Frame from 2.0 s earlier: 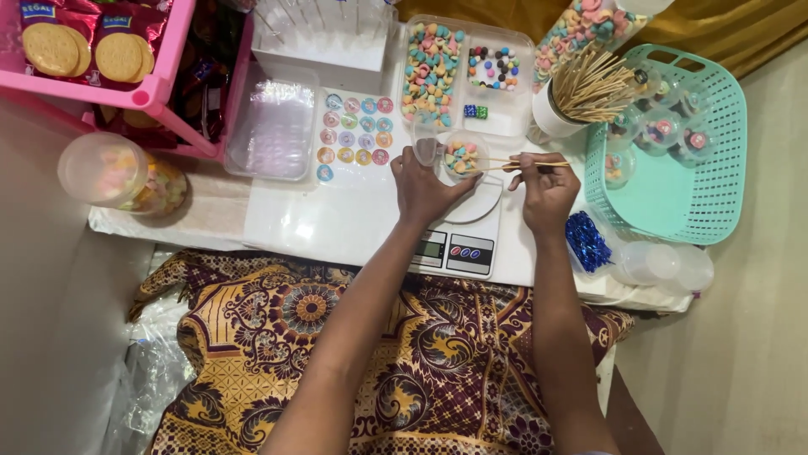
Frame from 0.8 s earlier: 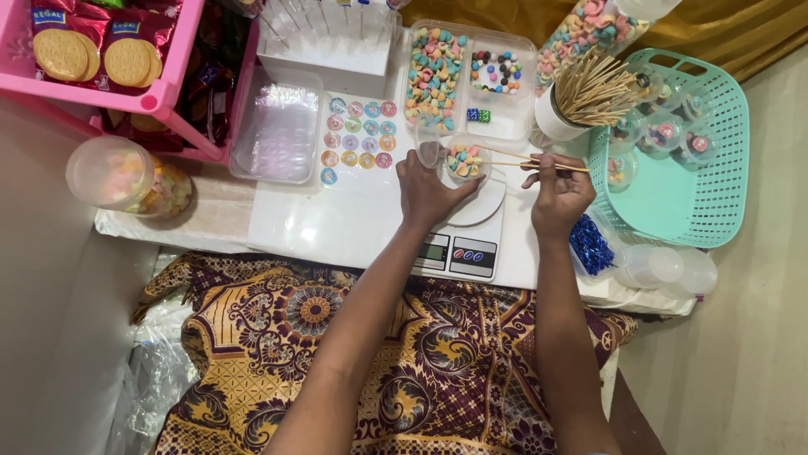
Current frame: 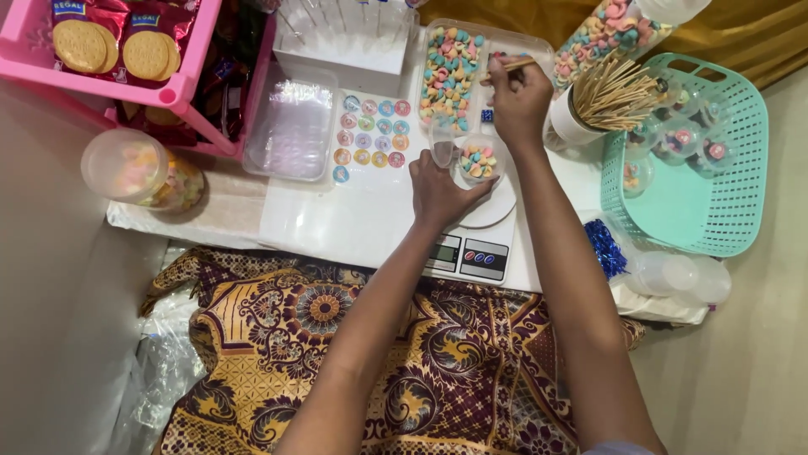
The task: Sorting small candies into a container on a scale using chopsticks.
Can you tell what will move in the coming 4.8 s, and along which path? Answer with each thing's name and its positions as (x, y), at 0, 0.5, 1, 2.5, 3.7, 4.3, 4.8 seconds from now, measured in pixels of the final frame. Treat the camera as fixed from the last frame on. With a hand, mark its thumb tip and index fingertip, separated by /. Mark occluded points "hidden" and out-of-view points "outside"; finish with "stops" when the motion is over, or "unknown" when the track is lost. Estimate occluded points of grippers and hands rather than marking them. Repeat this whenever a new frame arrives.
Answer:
pair of wooden chopsticks: (501, 71) (471, 57) (468, 57) (472, 57) (495, 62) (481, 71) (481, 78)
right hand: (492, 64)/(497, 61) (461, 54)/(463, 55) (459, 52)/(462, 56) (463, 55)/(465, 57) (485, 57)/(491, 57) (469, 70)/(472, 69) (471, 78)/(471, 77)

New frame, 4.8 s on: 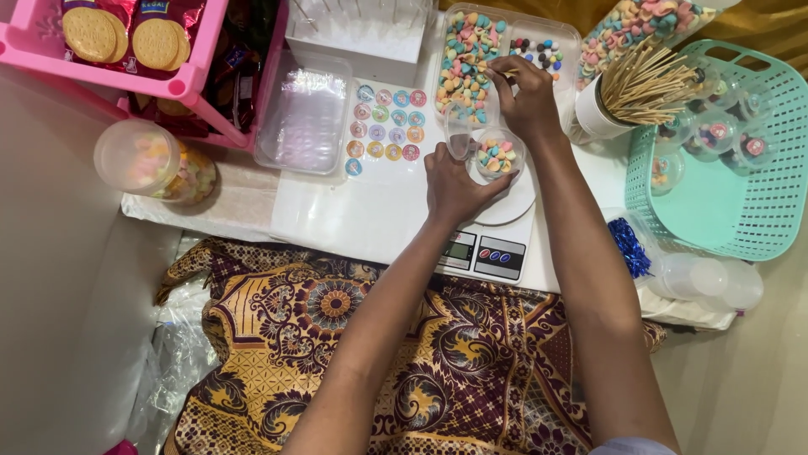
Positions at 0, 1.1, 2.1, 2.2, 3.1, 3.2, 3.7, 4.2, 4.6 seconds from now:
pair of wooden chopsticks: (500, 73) (520, 62) (519, 66) (520, 65) (520, 67) (521, 69) (527, 76) (519, 74) (507, 68)
right hand: (489, 74)/(490, 72) (515, 56)/(518, 55) (517, 55)/(525, 58) (519, 56)/(527, 59) (515, 59)/(522, 62) (518, 59)/(526, 62) (529, 65)/(536, 69) (509, 70)/(512, 72) (495, 65)/(497, 67)

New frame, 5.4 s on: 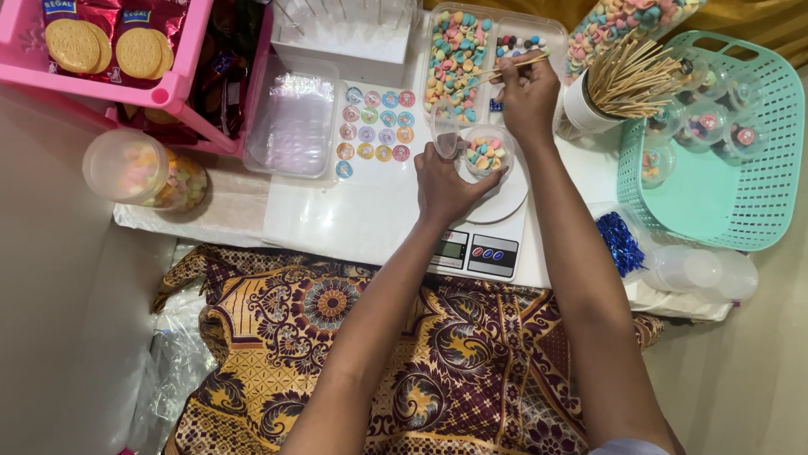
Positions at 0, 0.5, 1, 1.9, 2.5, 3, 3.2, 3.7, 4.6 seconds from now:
pair of wooden chopsticks: (509, 68) (489, 70) (503, 71) (504, 95) (508, 96) (508, 97) (516, 97) (514, 97) (506, 97)
right hand: (501, 62)/(508, 64) (477, 71)/(479, 72) (496, 61)/(503, 69) (509, 84)/(510, 87) (520, 85)/(520, 89) (517, 85)/(517, 89) (526, 85)/(526, 87) (525, 87)/(525, 89) (518, 87)/(517, 91)

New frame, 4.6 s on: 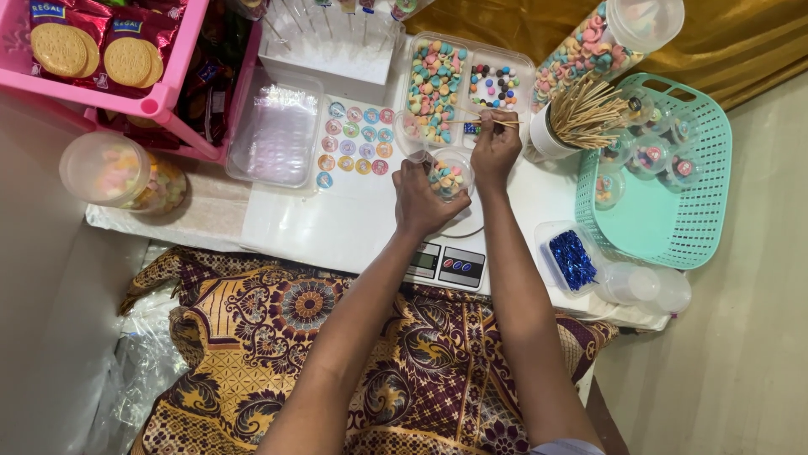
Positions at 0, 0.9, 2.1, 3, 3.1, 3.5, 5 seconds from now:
pair of wooden chopsticks: (477, 120) (473, 120) (515, 165) (519, 168) (524, 168) (537, 126) (494, 86)
left hand: (466, 197)/(434, 166) (463, 196)/(431, 161) (474, 190)/(446, 152) stops
right hand: (488, 112)/(487, 116) (484, 113)/(483, 118) (519, 157)/(520, 162) (518, 159)/(518, 165) (522, 158)/(523, 163) (522, 115)/(523, 118) (497, 75)/(500, 80)

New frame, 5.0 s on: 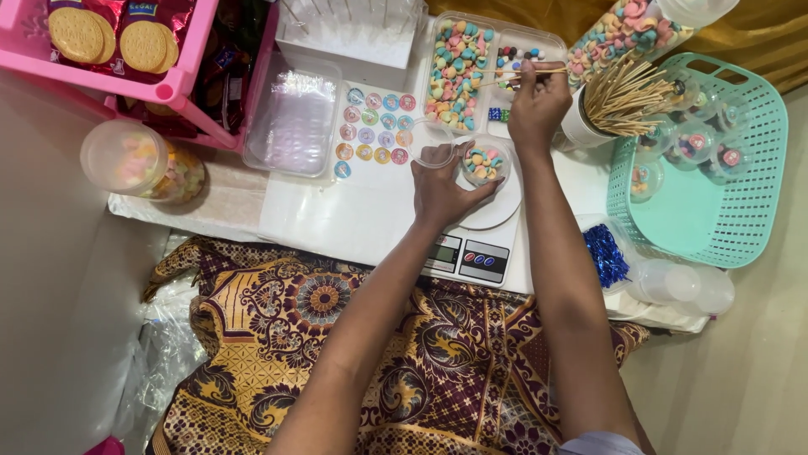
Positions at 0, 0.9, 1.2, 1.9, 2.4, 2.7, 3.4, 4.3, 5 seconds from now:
pair of wooden chopsticks: (521, 75) (536, 168) (550, 170) (551, 121) (513, 95) (507, 90) (494, 60) (484, 70) (502, 66)
left hand: (498, 184)/(469, 145) (494, 185)/(465, 132) (494, 183)/(465, 131) (496, 188)/(459, 151) (493, 184)/(453, 144) stops
right hand: (525, 63)/(528, 68) (537, 160)/(538, 163) (550, 159)/(552, 164) (547, 110)/(546, 114) (509, 87)/(516, 89) (503, 82)/(509, 83) (483, 56)/(485, 58) (471, 67)/(476, 73) (488, 60)/(494, 64)

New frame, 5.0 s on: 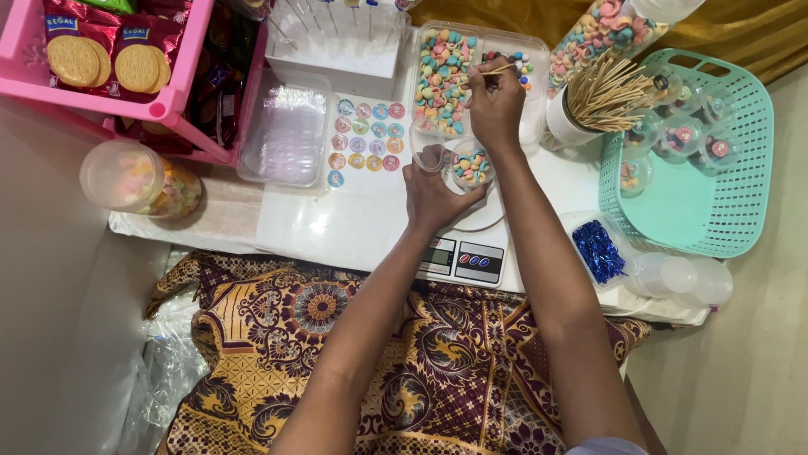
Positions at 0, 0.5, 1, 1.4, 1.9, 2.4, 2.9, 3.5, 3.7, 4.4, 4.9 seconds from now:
pair of wooden chopsticks: (482, 75) (466, 76) (467, 73) (467, 73) (462, 77) (497, 82) (497, 109) (488, 98) (481, 100) (478, 92) (475, 89)
right hand: (469, 70)/(475, 74) (456, 72)/(460, 77) (458, 68)/(462, 73) (458, 65)/(464, 70) (456, 72)/(465, 75) (487, 74)/(499, 74) (496, 101)/(504, 103) (481, 95)/(489, 95) (473, 101)/(478, 100) (470, 90)/(479, 89) (469, 88)/(476, 87)

